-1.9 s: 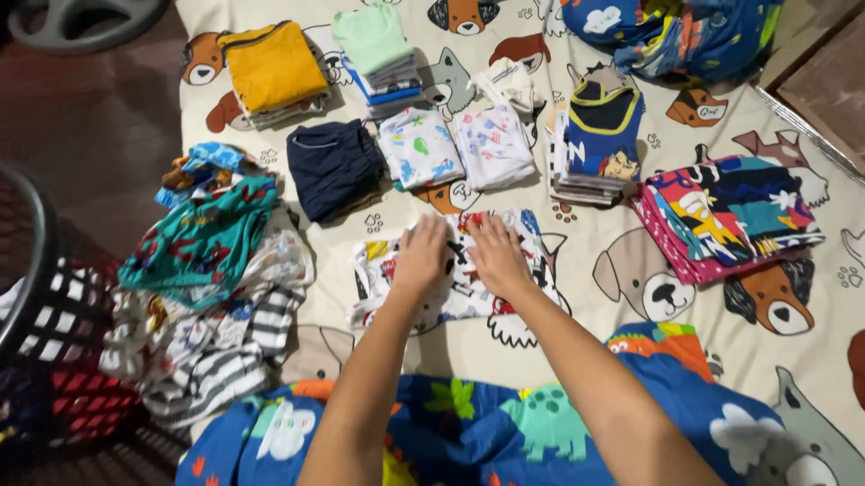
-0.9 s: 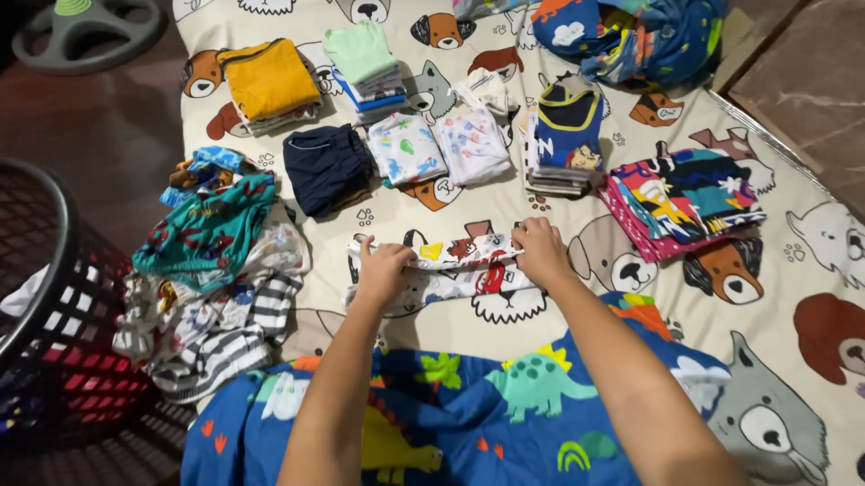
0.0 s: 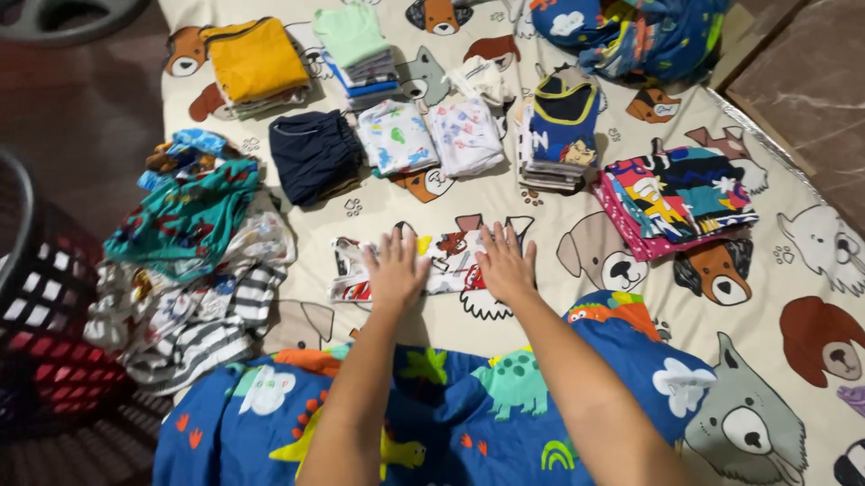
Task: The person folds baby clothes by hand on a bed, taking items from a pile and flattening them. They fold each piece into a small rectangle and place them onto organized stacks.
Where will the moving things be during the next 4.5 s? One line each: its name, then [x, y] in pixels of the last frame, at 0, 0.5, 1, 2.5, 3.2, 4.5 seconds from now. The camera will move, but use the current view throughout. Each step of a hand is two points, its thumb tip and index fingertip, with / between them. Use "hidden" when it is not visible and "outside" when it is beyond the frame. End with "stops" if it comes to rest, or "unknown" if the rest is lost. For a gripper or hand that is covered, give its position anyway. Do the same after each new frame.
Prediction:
white cartoon-car print shirt: [435, 266] [428, 265] [449, 235] [413, 230] [392, 208] [568, 130]
left hand: [427, 260]/[408, 231] [355, 240]/[321, 242] [357, 222]/[341, 228] [426, 248]/[390, 205] [384, 194]/[397, 204] [545, 141]/[545, 105]
right hand: [478, 253]/[484, 226] [497, 245]/[519, 243] [516, 212]/[525, 204] [427, 228]/[442, 198] [405, 219]/[400, 205] [586, 128]/[590, 102]

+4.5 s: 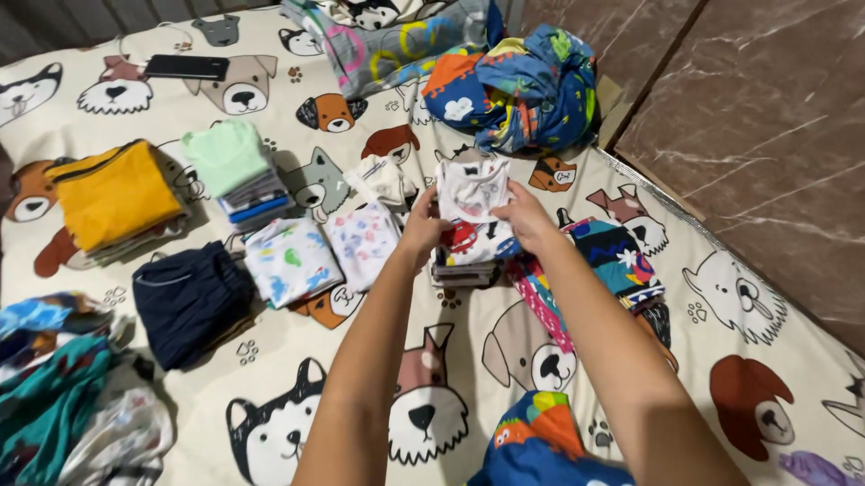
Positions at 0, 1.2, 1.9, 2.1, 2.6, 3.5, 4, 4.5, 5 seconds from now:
white cartoon-car print shirt: [473, 213] [478, 214] [494, 226] stops
stack of folded multicolored and pink clothes: [595, 274] [595, 274] [577, 271] [575, 278] [561, 232] [552, 222] [579, 220] stops
teal Spider-Man shorts: [47, 412] [47, 412] [47, 412] [47, 412] [47, 412] [47, 412] [47, 412] [35, 385] [215, 359]
left hand: [451, 228]/[445, 188] [498, 221]/[489, 184] [541, 253]/[523, 234] [540, 254]/[522, 256] [532, 245]/[510, 244] [506, 292]/[496, 247] [274, 341]/[233, 294] [70, 440]/[38, 430] [156, 346]/[112, 307]
right hand: [492, 210]/[491, 180] [503, 232]/[512, 197] [599, 272]/[652, 279] [607, 275]/[613, 276] [590, 218]/[620, 205] [513, 255]/[530, 215] [286, 327]/[290, 267] [100, 445]/[95, 374] [176, 320]/[169, 304]

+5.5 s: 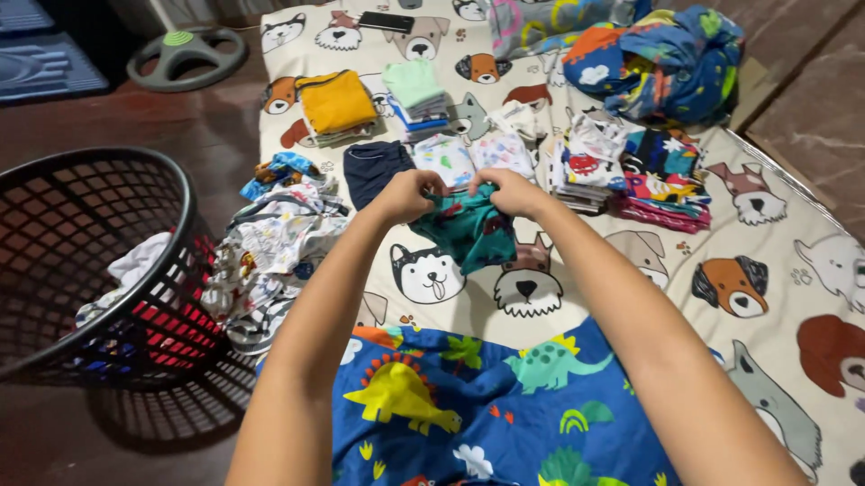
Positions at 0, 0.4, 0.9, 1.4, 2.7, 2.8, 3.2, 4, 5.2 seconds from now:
teal Spider-Man shorts: [466, 225] [465, 236] [465, 242] [457, 221] [478, 244] [474, 241] [437, 275] [468, 255] [462, 227]
left hand: [430, 206]/[442, 193] [424, 210]/[437, 199] [416, 205]/[425, 196] [420, 215]/[407, 193] [425, 204]/[430, 193] [426, 205]/[433, 193] [429, 222]/[446, 229] [445, 225]/[454, 198] [446, 245]/[444, 236]
right hand: [497, 198]/[471, 187] [503, 191]/[520, 201] [492, 215]/[487, 207] [495, 223]/[491, 218] [510, 197]/[517, 186] [511, 193]/[516, 187] [468, 228]/[457, 211] [459, 222]/[467, 200] [481, 200]/[478, 190]

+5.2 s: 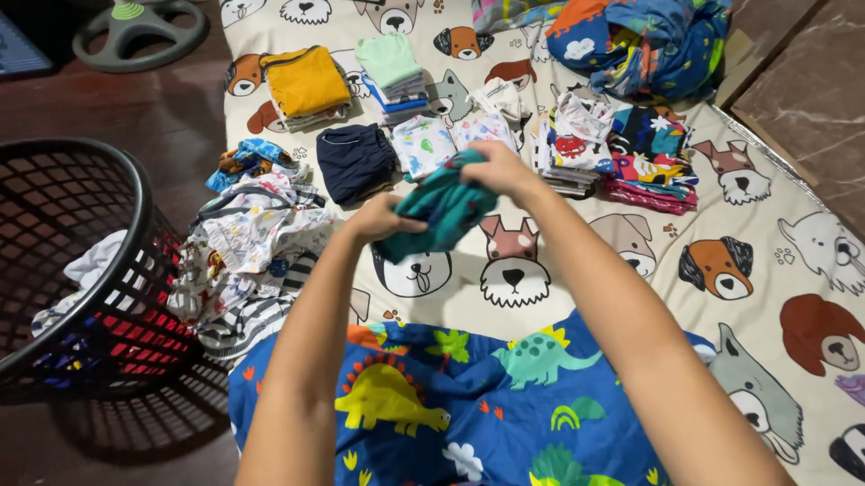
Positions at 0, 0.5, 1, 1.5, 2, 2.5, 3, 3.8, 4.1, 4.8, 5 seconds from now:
teal Spider-Man shorts: [439, 209] [437, 203] [453, 227] [455, 233] [451, 213] [452, 227] [450, 235] [452, 239] [451, 234] [453, 253] [450, 256]
left hand: [424, 228]/[422, 218] [393, 210]/[392, 201] [425, 250]/[413, 243] [422, 242]/[410, 243] [423, 234]/[405, 237] [406, 244]/[398, 249] [423, 227]/[407, 217] [410, 161]/[408, 165] [425, 157]/[416, 140] [416, 275]/[419, 270] [414, 298]/[421, 289]
right hand: [461, 180]/[457, 170] [489, 195]/[491, 181] [502, 239]/[495, 231] [501, 228]/[512, 232] [492, 221]/[512, 219] [498, 233]/[506, 232] [476, 230]/[473, 217] [500, 196]/[503, 191] [497, 196]/[500, 188] [512, 258]/[509, 253] [509, 256]/[507, 257]

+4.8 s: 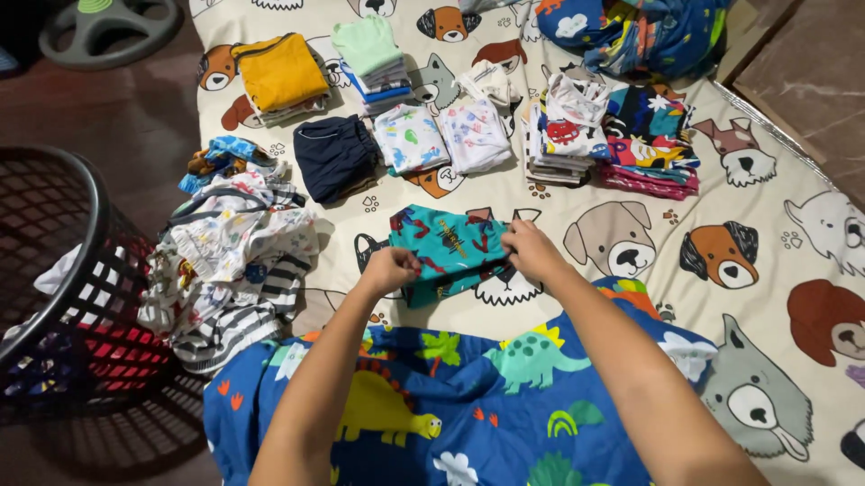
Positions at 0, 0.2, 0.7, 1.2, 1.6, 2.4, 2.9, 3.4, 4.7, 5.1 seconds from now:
teal Spider-Man shorts: [450, 251] [447, 254] [451, 250] [465, 213] [461, 212] [448, 223] [445, 221] [453, 224] [455, 201] [478, 134]
left hand: [413, 275]/[416, 270] [411, 299]/[418, 290] [418, 243]/[410, 227] [461, 213]/[461, 191] [471, 248]/[442, 200] [439, 218]/[437, 224] [441, 227]/[420, 217] [450, 237]/[439, 210] [417, 169]/[448, 179] [460, 142]/[456, 116]
right hand: [512, 254]/[509, 249] [509, 251]/[507, 252] [481, 234]/[493, 225] [480, 201]/[469, 184] [477, 217]/[479, 190] [467, 215]/[460, 206] [455, 222]/[445, 205] [454, 208]/[462, 184] [474, 198]/[460, 191] [490, 144]/[496, 131]

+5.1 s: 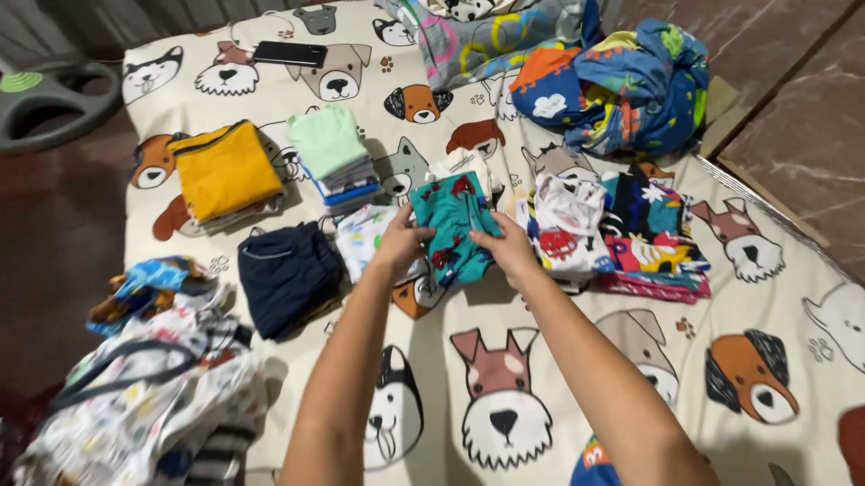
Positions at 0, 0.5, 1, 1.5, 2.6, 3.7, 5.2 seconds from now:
teal Spider-Man shorts: [456, 227] [461, 224] [456, 231] [469, 212] stops
white shorts with small colorful print: [155, 405] [155, 405] [155, 405] [155, 405] [368, 358] [453, 294] [456, 376]
left hand: [434, 233]/[429, 198] [434, 224]/[418, 200] [462, 247]/[453, 217] [399, 301]/[384, 259] [322, 314]/[327, 327] [396, 247]/[378, 236] [405, 365]/[405, 335]
right hand: [471, 235]/[478, 215] [472, 224]/[487, 214] [463, 240]/[467, 210] [400, 288]/[401, 245] [397, 292]/[388, 289] [569, 200]/[578, 193] [478, 313]/[484, 291]

